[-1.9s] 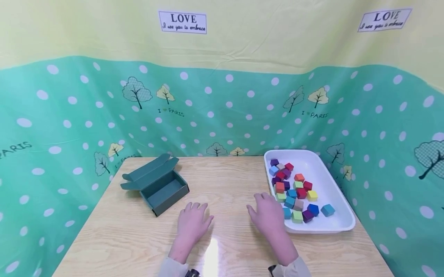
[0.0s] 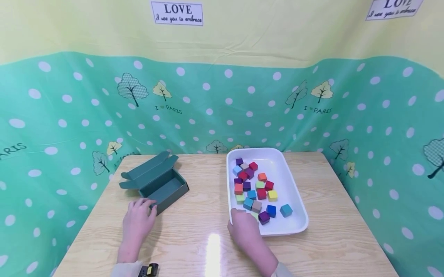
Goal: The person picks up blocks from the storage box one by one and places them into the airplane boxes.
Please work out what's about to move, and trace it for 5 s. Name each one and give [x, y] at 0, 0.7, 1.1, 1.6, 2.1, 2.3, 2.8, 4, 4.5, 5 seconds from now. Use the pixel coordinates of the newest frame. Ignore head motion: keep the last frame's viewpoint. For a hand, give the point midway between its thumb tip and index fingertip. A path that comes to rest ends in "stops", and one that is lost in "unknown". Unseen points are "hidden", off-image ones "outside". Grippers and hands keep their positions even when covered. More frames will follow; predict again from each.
white plastic tray: [266, 191] [257, 192] [257, 192] [257, 193] [253, 193] stops
dark green cardboard box: [160, 185] [161, 185] [163, 186] [173, 189] [181, 190] [182, 189] [183, 192] stops
orange block: [239, 189] [239, 189] [239, 189] [239, 189] [239, 189] [239, 189] [239, 189] [203, 168] [199, 175] [203, 179]
left hand: [151, 206] [150, 210] [166, 210] [188, 210] [199, 211] [200, 210] [204, 201] [202, 176] [197, 179] [200, 181]
right hand: [228, 223] [222, 223] [269, 199] [286, 189] [282, 190] [281, 188] [278, 187] stops

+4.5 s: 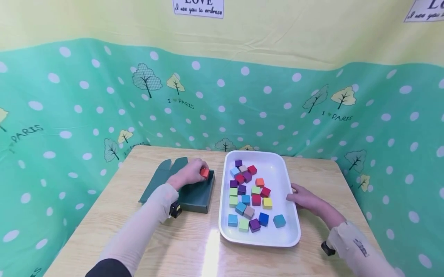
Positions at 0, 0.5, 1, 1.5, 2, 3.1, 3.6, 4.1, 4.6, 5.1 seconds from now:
orange block: [205, 173] [209, 177] [212, 181] stops
red block: [252, 170] [252, 170] [252, 170] [252, 170] [252, 170] [244, 158] [202, 169] [203, 177] stops
left hand: [203, 176] [205, 178] [204, 195] [203, 192] [245, 165] [239, 162] [199, 172] [199, 180] stops

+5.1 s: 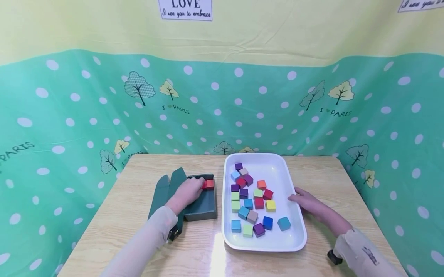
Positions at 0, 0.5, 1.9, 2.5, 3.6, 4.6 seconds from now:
orange block: [262, 185] [262, 185] [264, 183] [237, 171] [195, 186] [198, 189]
left hand: [199, 188] [208, 205] [261, 186] [234, 175] [192, 188] [196, 191]

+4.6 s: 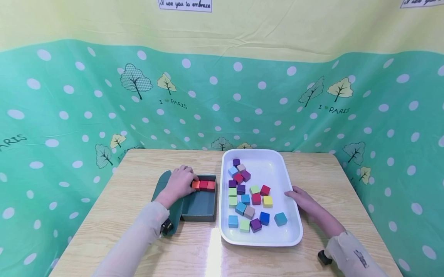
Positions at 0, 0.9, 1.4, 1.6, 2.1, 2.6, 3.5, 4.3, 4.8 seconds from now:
red block: [265, 191] [265, 191] [265, 191] [265, 191] [265, 191] [265, 191] [263, 177] [217, 169] [209, 183]
left hand: [193, 187] [193, 186] [194, 187] [194, 187] [223, 169] [266, 190] [262, 182] [218, 172] [208, 186]

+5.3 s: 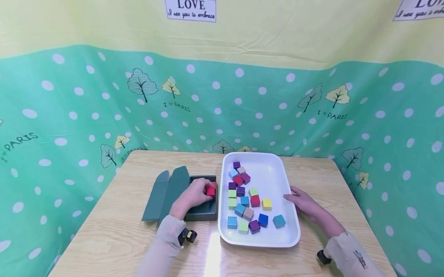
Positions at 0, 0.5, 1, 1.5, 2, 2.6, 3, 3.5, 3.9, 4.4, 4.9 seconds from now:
purple block: [246, 178] [246, 178] [246, 178] [246, 178] [246, 178] [249, 178] [249, 177] [243, 166] [217, 168] [202, 180] [202, 189]
left hand: [210, 194] [210, 194] [209, 193] [218, 182] [247, 167] [246, 180] [244, 178] [241, 170] [214, 172] [198, 184] [198, 192]

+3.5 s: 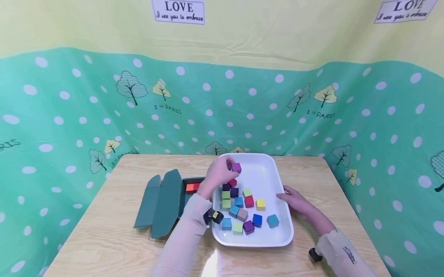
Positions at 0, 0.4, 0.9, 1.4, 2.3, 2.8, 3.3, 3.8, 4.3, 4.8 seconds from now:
purple block: [236, 167] [209, 170] [195, 183] [195, 192] stops
left hand: [234, 171] [207, 173] [192, 186] [192, 195] [192, 196] [193, 196] [193, 194] [238, 178] [247, 189] [247, 193]

